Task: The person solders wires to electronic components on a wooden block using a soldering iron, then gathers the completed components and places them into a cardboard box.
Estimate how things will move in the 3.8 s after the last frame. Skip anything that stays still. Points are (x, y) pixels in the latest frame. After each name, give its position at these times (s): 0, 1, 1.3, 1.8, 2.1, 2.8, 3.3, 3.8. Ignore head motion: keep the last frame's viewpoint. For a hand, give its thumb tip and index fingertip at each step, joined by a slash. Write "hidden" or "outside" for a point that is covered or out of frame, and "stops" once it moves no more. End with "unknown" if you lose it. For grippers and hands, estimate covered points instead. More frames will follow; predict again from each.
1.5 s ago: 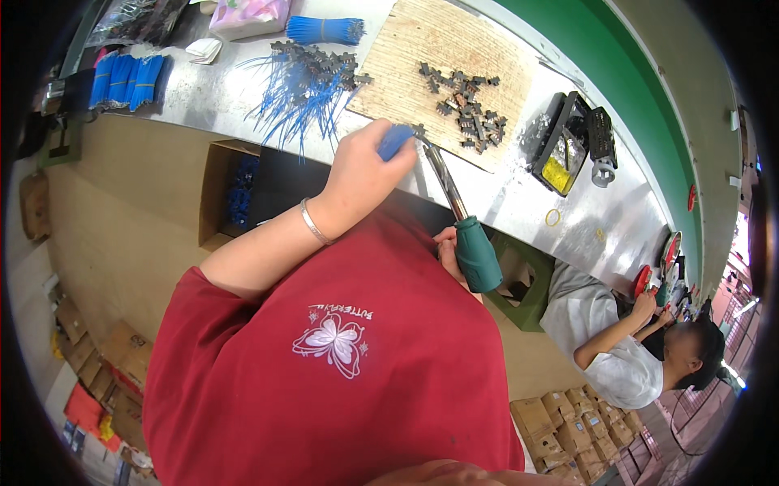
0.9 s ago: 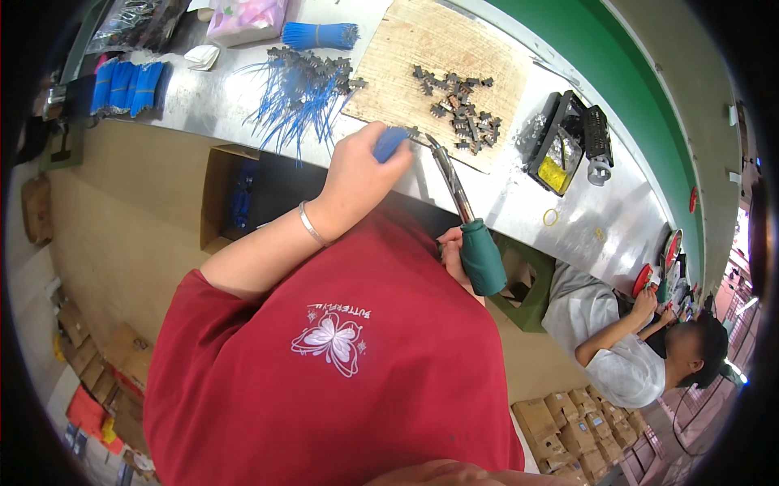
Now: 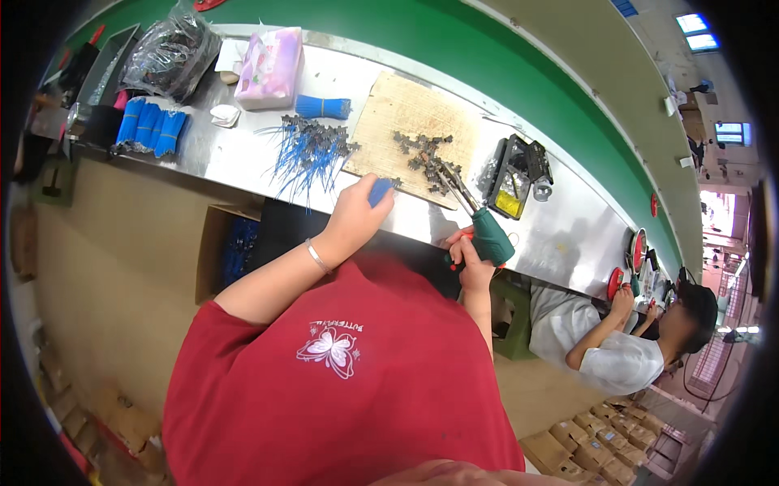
green soldering gun: (487, 231) (485, 226) (482, 227) (471, 221) (470, 220) (471, 222) (453, 258) (440, 263)
handful of blue wires: (380, 191) (397, 187) (379, 173) (402, 172) (388, 163) (378, 181) (365, 181) (374, 181)
left hand: (392, 195)/(381, 193) (406, 191)/(398, 181) (379, 177)/(375, 168) (405, 177)/(410, 166) (395, 170)/(389, 158) (391, 187)/(391, 174) (377, 183)/(373, 182) (385, 186)/(375, 184)
right hand: (463, 237)/(462, 234) (460, 233)/(462, 226) (458, 235)/(461, 228) (450, 231)/(452, 226) (450, 229)/(452, 225) (451, 231)/(452, 225) (429, 258)/(433, 254) (415, 264)/(415, 262)

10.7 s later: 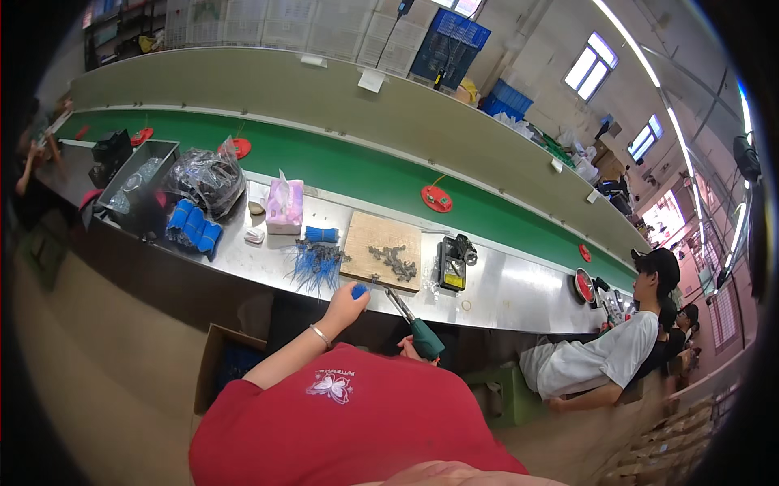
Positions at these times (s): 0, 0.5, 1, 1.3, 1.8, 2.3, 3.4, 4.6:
green soldering gun: (422, 334) (442, 324) (449, 333) (450, 321) (446, 319) (446, 320) hidden (440, 295)
handful of blue wires: (358, 290) (355, 288) (353, 293) (353, 298) (353, 278) (367, 288) hidden (344, 254)
left hand: (368, 293)/(362, 297) (364, 291)/(361, 295) (364, 294)/(359, 299) (364, 300)/(360, 305) (364, 280)/(358, 275) (373, 290)/(373, 282) (377, 283)/(375, 277) (349, 259)/(345, 254)
right hand: (401, 340)/(401, 342) (420, 330)/(419, 332) (429, 335)/(427, 337) (430, 323)/(428, 325) (426, 321)/(425, 321) (426, 323)/(427, 323) (428, 291)/(430, 291) (425, 303)/(427, 301)

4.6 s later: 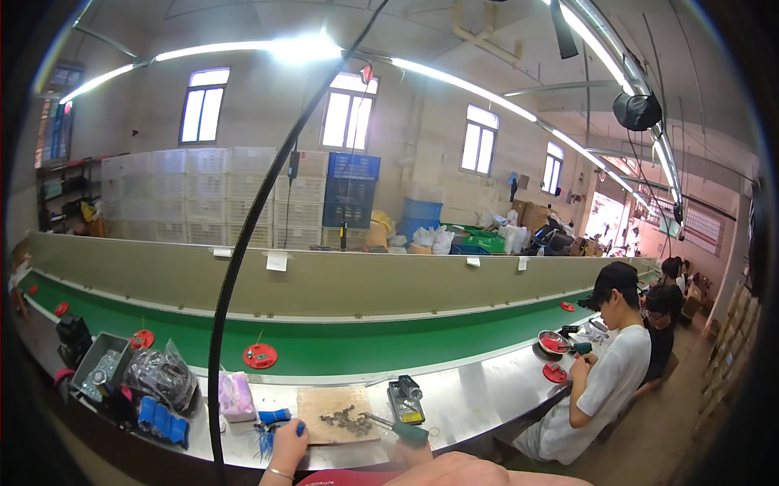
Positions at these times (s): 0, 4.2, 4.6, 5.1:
handful of blue wires: (301, 428) hidden (312, 438) (360, 437)

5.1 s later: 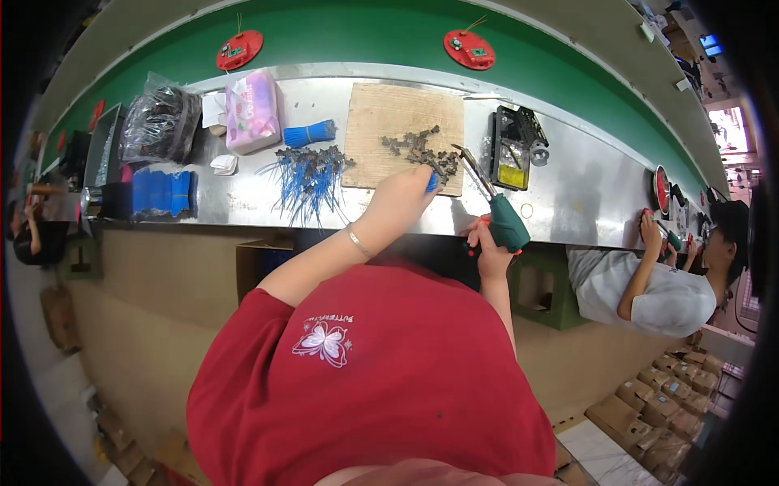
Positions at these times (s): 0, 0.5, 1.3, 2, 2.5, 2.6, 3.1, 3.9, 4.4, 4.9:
green soldering gun: (505, 217) (502, 221) (493, 251) (476, 257) stops
handful of blue wires: (432, 182) (379, 180) (365, 195) (370, 193) stops
left hand: (435, 189)/(425, 181) (392, 183)/(383, 175) (379, 196)/(375, 201) (387, 192)/(382, 199) stops
right hand: (479, 222)/(481, 219) (477, 227)/(480, 221) (465, 244)/(463, 240) (453, 259)/(448, 253) (448, 261)/(446, 257) (447, 259)/(445, 255) (448, 256)/(446, 253) (448, 255)/(446, 255) (444, 256)/(444, 251) (452, 251)/(447, 257)

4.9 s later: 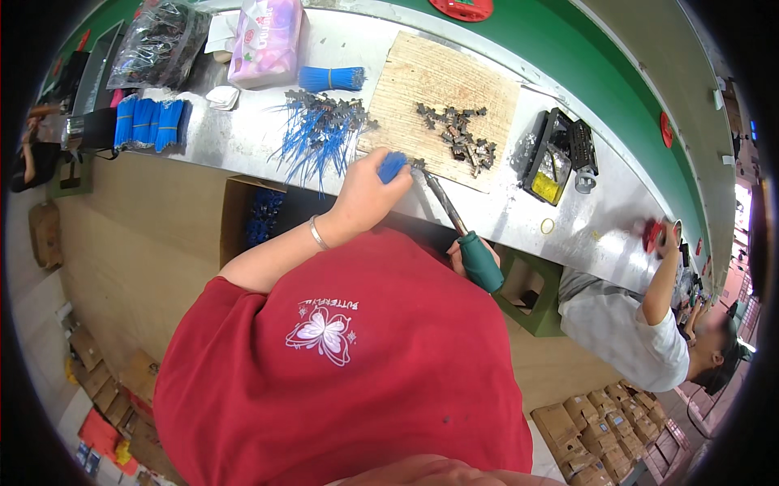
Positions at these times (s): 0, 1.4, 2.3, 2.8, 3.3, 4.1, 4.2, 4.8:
green soldering gun: (476, 255) (474, 252) (517, 223) (521, 220) (522, 217) (540, 223) (541, 224) (536, 219)
handful of blue wires: (392, 166) (398, 171) (393, 168) (347, 124) (411, 161) (410, 105) (412, 106) (391, 123)
left hand: (407, 170)/(396, 173) (411, 173)/(397, 173) (406, 169)/(394, 169) (375, 125)/(363, 121) (417, 168)/(413, 156) (412, 108)/(411, 100) (412, 110)/(412, 102) (408, 128)/(395, 121)
right hand: (458, 243)/(452, 247) (451, 250)/(451, 244) (493, 229)/(491, 222) (498, 229)/(491, 223) (502, 225)/(492, 222) (522, 228)/(511, 223) stops

